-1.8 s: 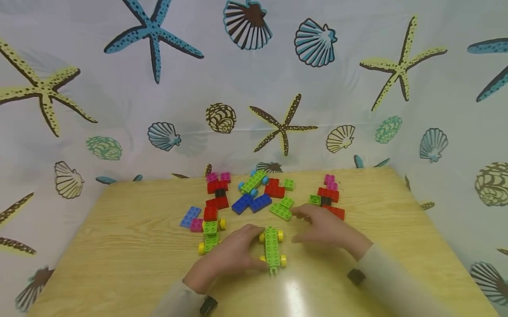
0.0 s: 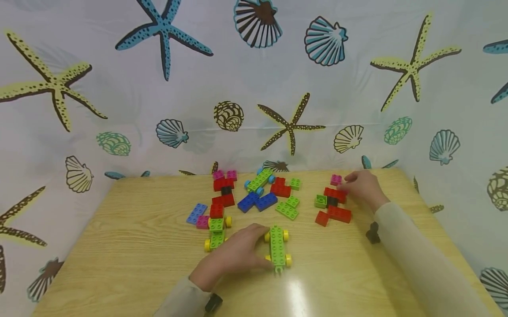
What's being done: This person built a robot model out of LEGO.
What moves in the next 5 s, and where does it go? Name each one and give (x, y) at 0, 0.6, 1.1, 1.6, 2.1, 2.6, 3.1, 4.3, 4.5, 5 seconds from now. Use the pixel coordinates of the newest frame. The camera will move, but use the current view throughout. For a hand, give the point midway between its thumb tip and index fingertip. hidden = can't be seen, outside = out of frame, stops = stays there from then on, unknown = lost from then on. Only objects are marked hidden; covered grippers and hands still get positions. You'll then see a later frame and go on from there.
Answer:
small pink square brick: (341, 187) (344, 187) (346, 185) (330, 190) (298, 217) (278, 233) stops
right hand: (320, 181) (321, 183) (324, 184) (309, 187) (279, 212) (262, 226) stops

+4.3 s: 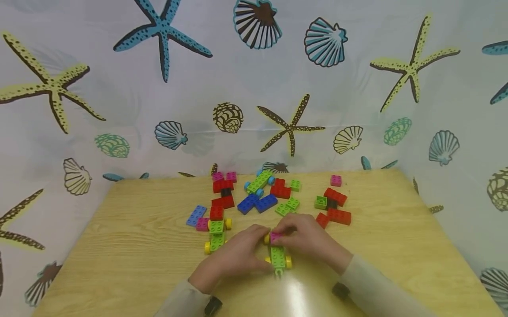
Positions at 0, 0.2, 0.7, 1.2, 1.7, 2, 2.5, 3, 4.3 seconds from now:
right hand: (257, 229) (257, 229) (258, 229) (261, 229) (266, 223) (270, 220) (283, 205) (278, 205) (277, 210)

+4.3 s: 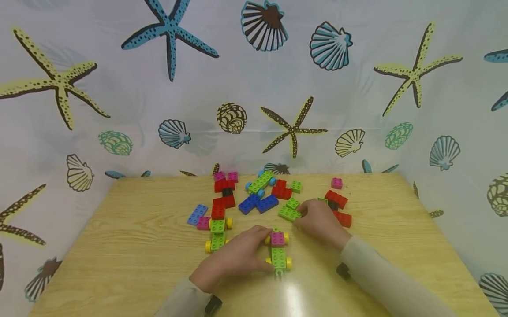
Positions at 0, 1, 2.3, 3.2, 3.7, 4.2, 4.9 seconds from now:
lime green rectangular plate: (290, 214) (280, 220) (276, 225) (278, 234) stops
right hand: (278, 211) (269, 218) (265, 220) (262, 223) stops

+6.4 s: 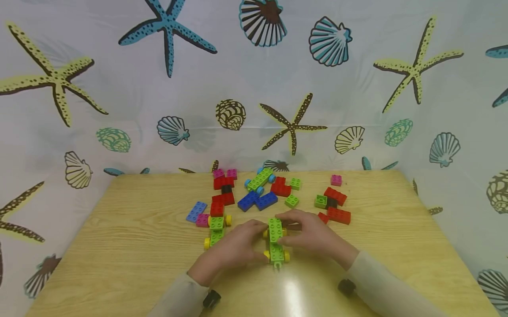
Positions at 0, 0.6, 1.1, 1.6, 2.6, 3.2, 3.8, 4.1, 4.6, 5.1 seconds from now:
small lime green square brick: (321, 202) (321, 202) (321, 202) (320, 200) (321, 195) (312, 197) (306, 201) (304, 202) (300, 204) (299, 210)
right hand: (261, 220) (285, 202) (297, 191) (297, 194) (296, 191) (292, 193) (287, 196) (284, 197) (281, 201) (282, 206)

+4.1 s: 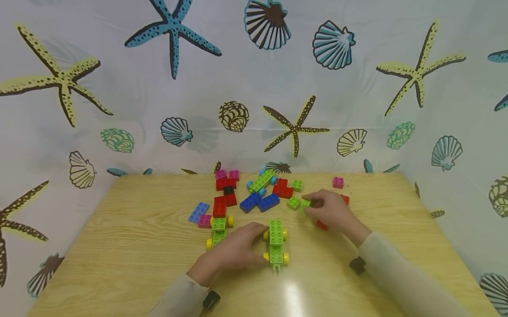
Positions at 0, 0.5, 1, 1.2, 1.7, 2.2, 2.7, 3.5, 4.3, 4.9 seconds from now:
small lime green square brick: (306, 203) (302, 206) (301, 212) stops
right hand: (286, 199) (283, 203) (284, 208) (283, 208) (292, 199) (315, 179) (316, 178) (315, 181) (299, 205) (299, 212)

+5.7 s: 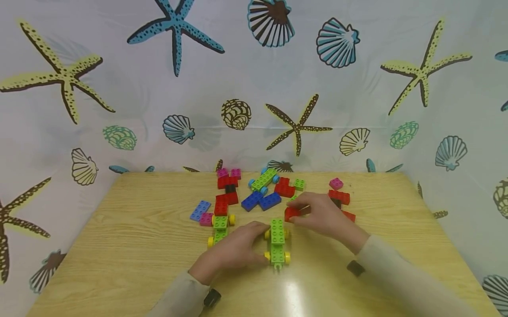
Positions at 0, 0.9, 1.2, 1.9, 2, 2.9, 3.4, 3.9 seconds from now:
small red square brick: (291, 214) (278, 221) stops
right hand: (273, 207) (259, 214) (258, 215) (259, 214) (259, 215) (258, 214) (262, 214) (267, 233)

